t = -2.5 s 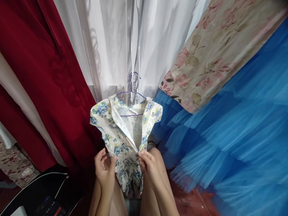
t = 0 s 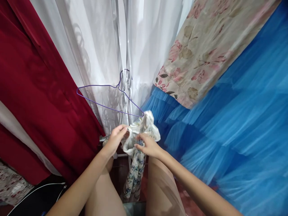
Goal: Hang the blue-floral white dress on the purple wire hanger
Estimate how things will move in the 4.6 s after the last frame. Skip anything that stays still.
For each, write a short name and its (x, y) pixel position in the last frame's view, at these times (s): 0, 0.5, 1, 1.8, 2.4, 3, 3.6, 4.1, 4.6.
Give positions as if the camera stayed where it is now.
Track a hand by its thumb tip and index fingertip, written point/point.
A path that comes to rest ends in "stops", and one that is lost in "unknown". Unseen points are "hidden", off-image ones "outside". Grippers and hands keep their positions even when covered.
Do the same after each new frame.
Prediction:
blue-floral white dress: (138, 150) (137, 173) (140, 144) (121, 141) (123, 138) (127, 136) (131, 138) (120, 157) (95, 194)
purple wire hanger: (113, 98) (113, 98) (113, 98) (114, 94) (116, 94) (123, 95) (126, 93) (92, 110) (118, 132)
left hand: (128, 129)/(130, 131) (140, 156)/(144, 144) (126, 144)/(127, 142) (96, 132)/(97, 134) (85, 109)/(89, 109) (100, 99)/(98, 100) (108, 103)/(106, 106) (100, 106)/(101, 112) (133, 110)/(147, 121)
right hand: (137, 145)/(137, 144) (152, 142)/(142, 157) (158, 93)/(163, 101) (129, 107)/(130, 107) (136, 104)/(147, 109) (141, 97)/(137, 108) (173, 108)/(160, 107) (142, 184)/(125, 155) (143, 165)/(144, 128)

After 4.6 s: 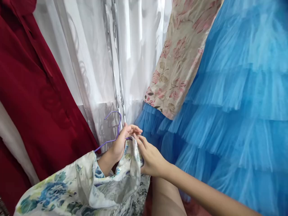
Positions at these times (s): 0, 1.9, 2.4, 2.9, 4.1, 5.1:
blue-floral white dress: (97, 192) (123, 163) (125, 157) (125, 158) (125, 153) (122, 150)
purple wire hanger: (114, 139) hidden (123, 113) stops
right hand: (136, 169)/(134, 136) (142, 132)/(130, 119) (137, 174)/(137, 175) (138, 169)/(142, 182) (136, 181)/(137, 191) (127, 124)/(125, 129)

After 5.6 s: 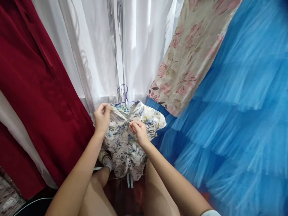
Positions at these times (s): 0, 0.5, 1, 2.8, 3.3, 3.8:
blue-floral white dress: (128, 138) (135, 145) (136, 139) (136, 197) (128, 152) (122, 142)
left hand: (110, 106)/(111, 107) (94, 119)/(95, 119) (98, 121)/(98, 125) (118, 197)/(110, 198) (98, 137)/(98, 136) (96, 122)/(98, 122)
right hand: (132, 124)/(131, 128) (140, 137)/(139, 142) (141, 147)/(139, 152) (147, 162)/(147, 167) (144, 132)/(141, 121) (141, 128)/(137, 120)

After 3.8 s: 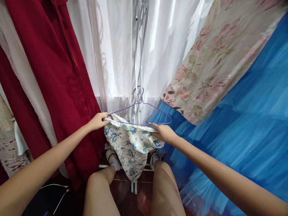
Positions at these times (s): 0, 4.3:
blue-floral white dress: (133, 144) (128, 153)
left hand: (110, 121)/(112, 121) (111, 170)/(108, 167)
right hand: (153, 132)/(150, 124) (142, 172)/(145, 182)

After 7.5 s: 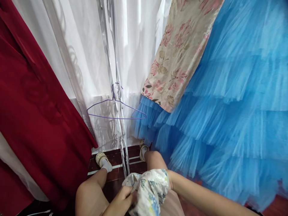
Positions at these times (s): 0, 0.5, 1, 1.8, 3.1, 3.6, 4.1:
blue-floral white dress: (148, 191) (143, 160) (124, 151) (119, 137) (123, 138) (124, 136) (118, 170)
purple wire hanger: (116, 108) (116, 108) (116, 108) (114, 104) (107, 96) (108, 95) (89, 132)

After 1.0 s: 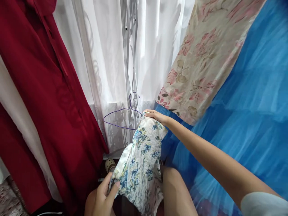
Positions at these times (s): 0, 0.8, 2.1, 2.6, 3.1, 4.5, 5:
blue-floral white dress: (141, 165) (135, 148) (139, 150) (141, 148) (134, 186) (141, 164) (136, 155)
purple wire hanger: (126, 117) (131, 112) (125, 105) (126, 104) (107, 139) (155, 122) (139, 111)
left hand: (117, 182)/(118, 173) (110, 114)/(104, 113) (113, 113)/(111, 117) (114, 114)/(111, 117) (114, 128)/(115, 128) unknown
right hand: (145, 115)/(144, 115) (151, 116)/(153, 119) (157, 107)/(154, 105) (162, 102)/(158, 97) (153, 181)/(133, 151) (169, 145)/(170, 128) (157, 127)/(152, 109)

